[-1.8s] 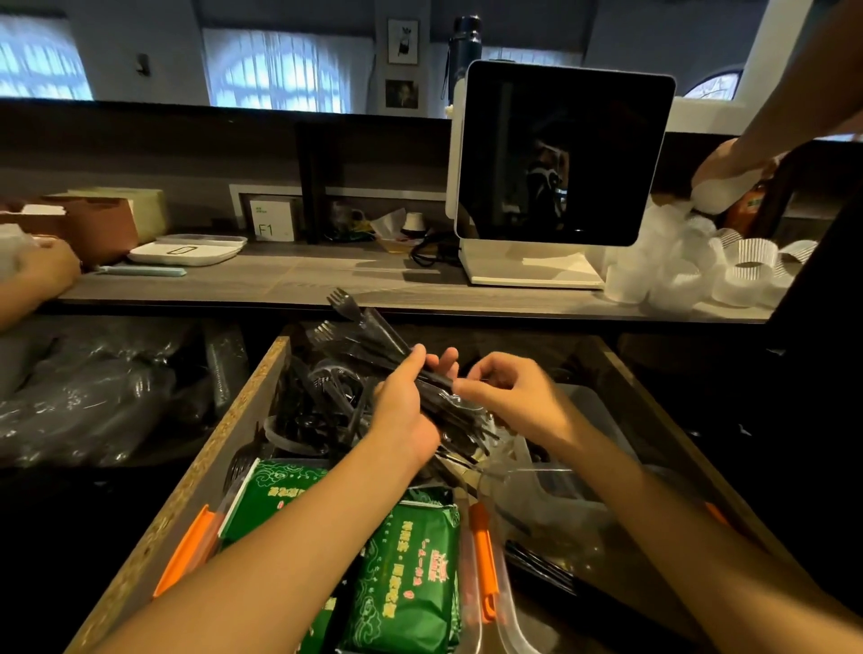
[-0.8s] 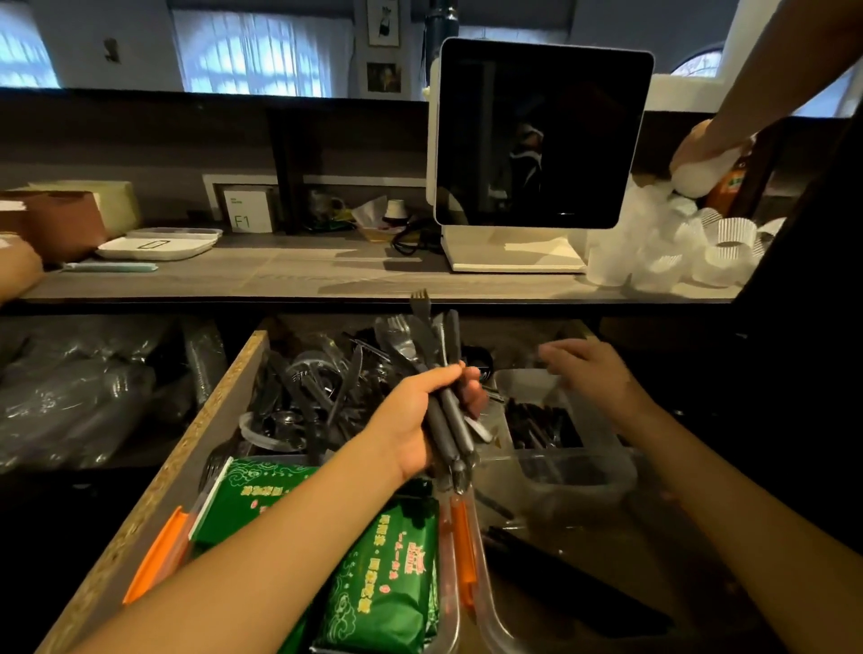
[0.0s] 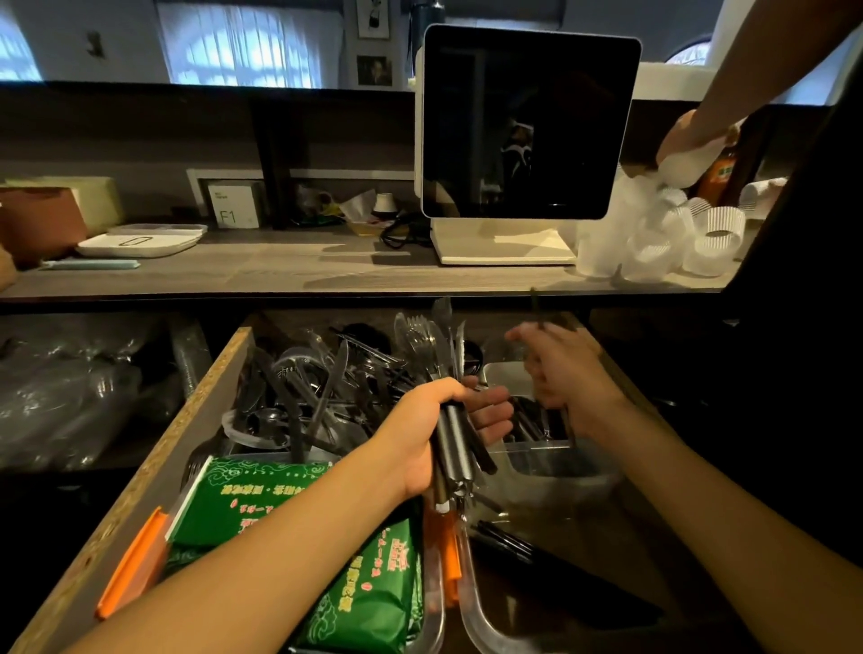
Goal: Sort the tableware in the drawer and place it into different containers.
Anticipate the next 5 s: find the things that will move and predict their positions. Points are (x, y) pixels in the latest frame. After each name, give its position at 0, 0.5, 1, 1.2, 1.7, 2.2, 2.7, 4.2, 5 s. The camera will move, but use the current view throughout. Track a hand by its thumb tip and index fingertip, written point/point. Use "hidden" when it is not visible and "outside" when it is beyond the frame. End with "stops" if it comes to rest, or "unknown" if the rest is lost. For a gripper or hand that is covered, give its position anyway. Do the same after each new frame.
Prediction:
bundle of black plastic forks and knives: (448, 402) (454, 409) (442, 395) (424, 398) (425, 391) (468, 419) (458, 412) (471, 400) (475, 413)
single black straw: hidden hidden (506, 360) (575, 364) (507, 524) stops
left hand: (476, 399)/(488, 386) (481, 400)/(507, 415) (474, 390)/(487, 401) (455, 383)/(459, 392) (456, 372)/(471, 380) (506, 413)/(521, 419) (495, 397)/(512, 417) (482, 367)/(512, 386) (495, 405)/(506, 407)
right hand: (518, 326)/(502, 338) (480, 363)/(480, 377) (503, 331)/(491, 341) (556, 304)/(538, 306) (501, 362)/(499, 389) (550, 309)/(531, 314) (484, 360)/(494, 374) (483, 348)/(479, 361) (492, 342)/(483, 366)

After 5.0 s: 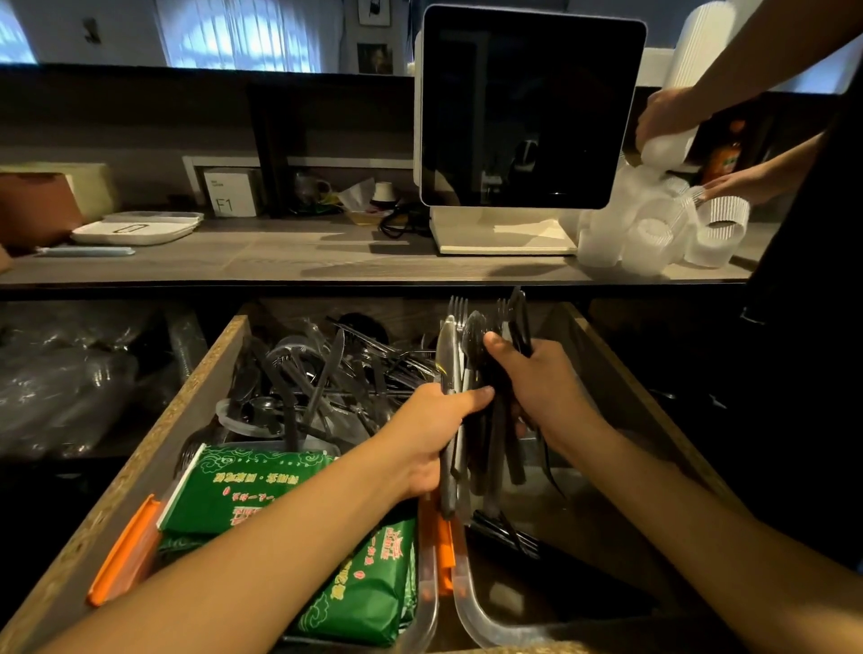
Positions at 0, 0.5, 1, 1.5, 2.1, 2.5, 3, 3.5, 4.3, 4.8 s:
bundle of black plastic forks and knives: (472, 402) (470, 393) (472, 386) (471, 390) (480, 386) (485, 390) (490, 398) (513, 390) (508, 359) (573, 328)
left hand: (492, 395)/(503, 396) (493, 392)/(498, 389) (493, 385)/(500, 386) (479, 379)/(502, 384) (484, 349)/(509, 385) (483, 362)/(502, 376) (492, 359)/(504, 411) (533, 357)/(516, 425) (453, 362)/(505, 387) (552, 384)/(534, 395)
right hand: (489, 331)/(480, 355) (517, 323)/(496, 339) (479, 334)/(485, 351) (499, 337)/(489, 351) (473, 344)/(489, 370) (480, 341)/(485, 371) (465, 340)/(457, 373) (488, 329)/(481, 346) (477, 322)/(478, 333) (546, 288)/(545, 296)

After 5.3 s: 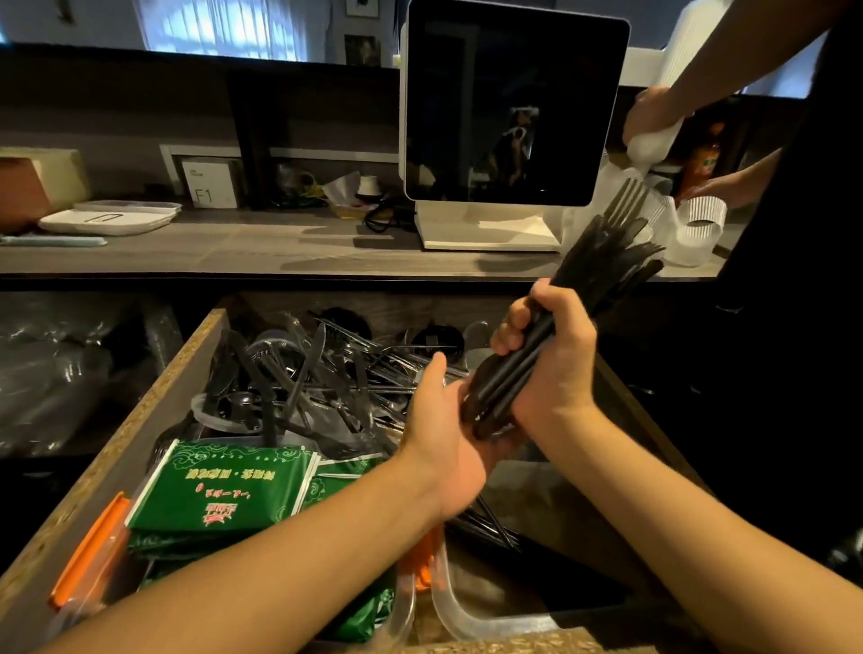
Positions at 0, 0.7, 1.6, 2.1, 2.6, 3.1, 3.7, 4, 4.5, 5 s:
bundle of black plastic forks and knives: (556, 317) (560, 330) (515, 409) stops
bunch of wrapped black straws: hidden hidden (368, 361) (342, 361) (347, 366) (391, 323) (302, 313) (333, 317) (399, 353) (388, 378)
black fork with wrapped utensil: hidden hidden hidden hidden hidden (383, 299) (233, 292) (299, 287) (418, 311) (498, 332)
left hand: (444, 350)/(511, 370) (434, 332)/(451, 336) (321, 325)/(297, 315) (297, 334)/(303, 348) (301, 318)/(307, 337) (382, 285)/(405, 312) (275, 259)/(302, 274) (353, 286)/(378, 288) (419, 314)/(449, 338) (407, 343)/(445, 360)
right hand: (522, 286)/(529, 309) (528, 325)/(532, 330) (387, 340)/(396, 348) (332, 367)/(380, 386) (352, 352)/(372, 362) (386, 324)/(385, 349) (402, 323)/(380, 350) (426, 326)/(390, 330) (428, 295)/(408, 324) (505, 286)/(494, 290)

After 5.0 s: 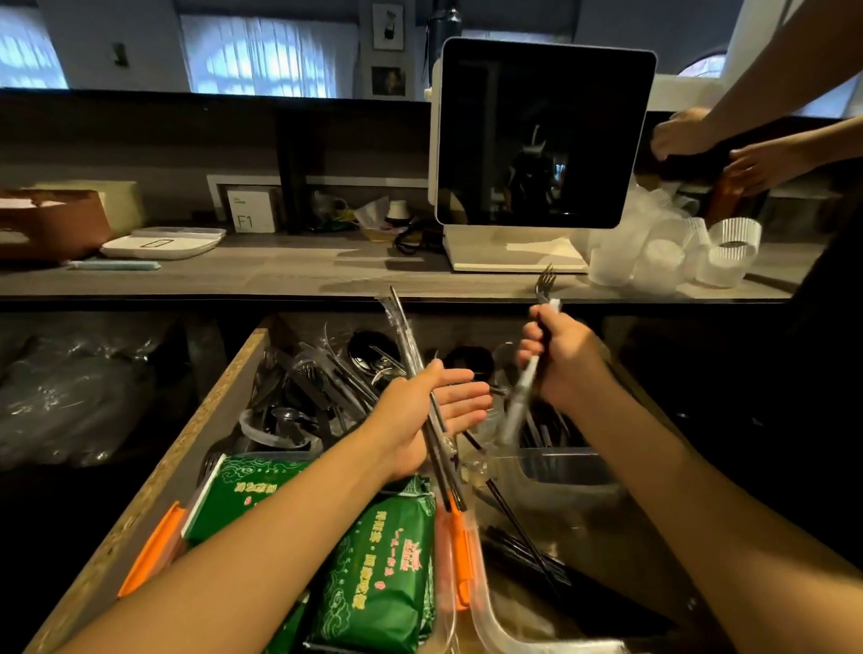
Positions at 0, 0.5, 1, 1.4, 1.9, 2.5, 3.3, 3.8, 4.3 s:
bunch of wrapped black straws: (425, 398) (434, 391) (369, 344) (392, 346) (478, 382) (573, 448) (580, 541) (563, 579) (563, 579)
black fork with wrapped utensil: (531, 353) (528, 403) hidden hidden hidden hidden (532, 423) (532, 423) (518, 398)
left hand: (442, 364)/(479, 380) (426, 330)/(452, 349) (353, 286)/(371, 334) (436, 318)/(443, 372) (510, 393)/(473, 413) (438, 346)/(474, 390) (451, 350)/(480, 399) (428, 332)/(467, 347) (416, 331)/(452, 344)
right hand: (537, 309)/(527, 312) (536, 370)/(528, 385) (485, 328)/(431, 349) (505, 324)/(450, 335) (487, 309)/(455, 318) (502, 390)/(508, 404) (507, 509)/(511, 521) (524, 359)/(515, 368) (523, 404)/(530, 409)

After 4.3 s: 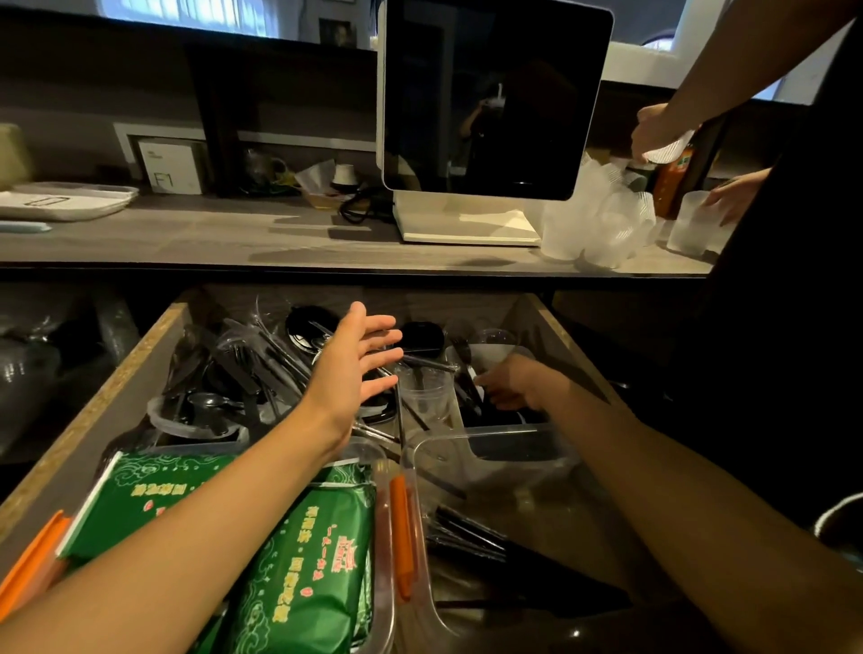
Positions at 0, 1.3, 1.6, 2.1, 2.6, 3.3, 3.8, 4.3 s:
handful of black straws: hidden (293, 368) (279, 379) (316, 347) (375, 287) (482, 315) (490, 325) (429, 351)
left hand: (355, 305)/(397, 319) (133, 307)/(183, 329) (122, 321)/(175, 332) (208, 320)/(229, 332) (277, 277)/(309, 305) (425, 352)/(438, 370) (431, 324)/(434, 389) (453, 352)/(445, 369)
right hand: (475, 381)/(482, 385) (245, 303)/(275, 330) (225, 344)/(283, 349) (285, 343)/(292, 342) (344, 228)/(348, 245) (523, 238)/(508, 247) (508, 254)/(493, 285) (445, 270)/(398, 296)

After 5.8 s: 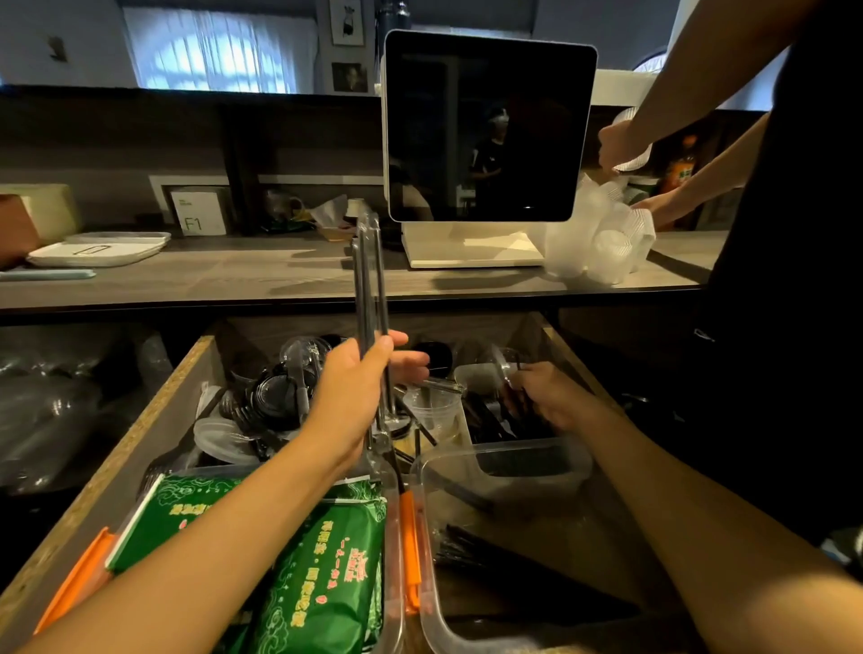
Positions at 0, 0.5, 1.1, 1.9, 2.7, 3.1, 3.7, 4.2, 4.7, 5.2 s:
handful of black straws: (374, 334) (405, 360) (479, 343) (472, 373) (490, 524) stops
dark plastic knife: hidden hidden hidden (287, 392) (287, 392) (287, 392) (291, 363) (362, 309) (350, 329) (289, 339)
left hand: (382, 337)/(406, 336) (419, 353)/(437, 364) (434, 372)/(459, 395) (338, 320)/(359, 321) (289, 339)/(288, 368) (236, 344)/(249, 371) (265, 352)/(269, 370) (316, 311)/(337, 326) (381, 356)/(383, 365) (321, 366)/(315, 366)
right hand: (509, 376)/(499, 384) (461, 309)/(432, 333) (493, 300)/(486, 300) (442, 348)/(461, 385) (379, 365)/(379, 384) (304, 355)/(320, 382) (305, 362)/(318, 381) (389, 279)/(375, 285) (371, 303)/(354, 312) (380, 405)/(416, 424)

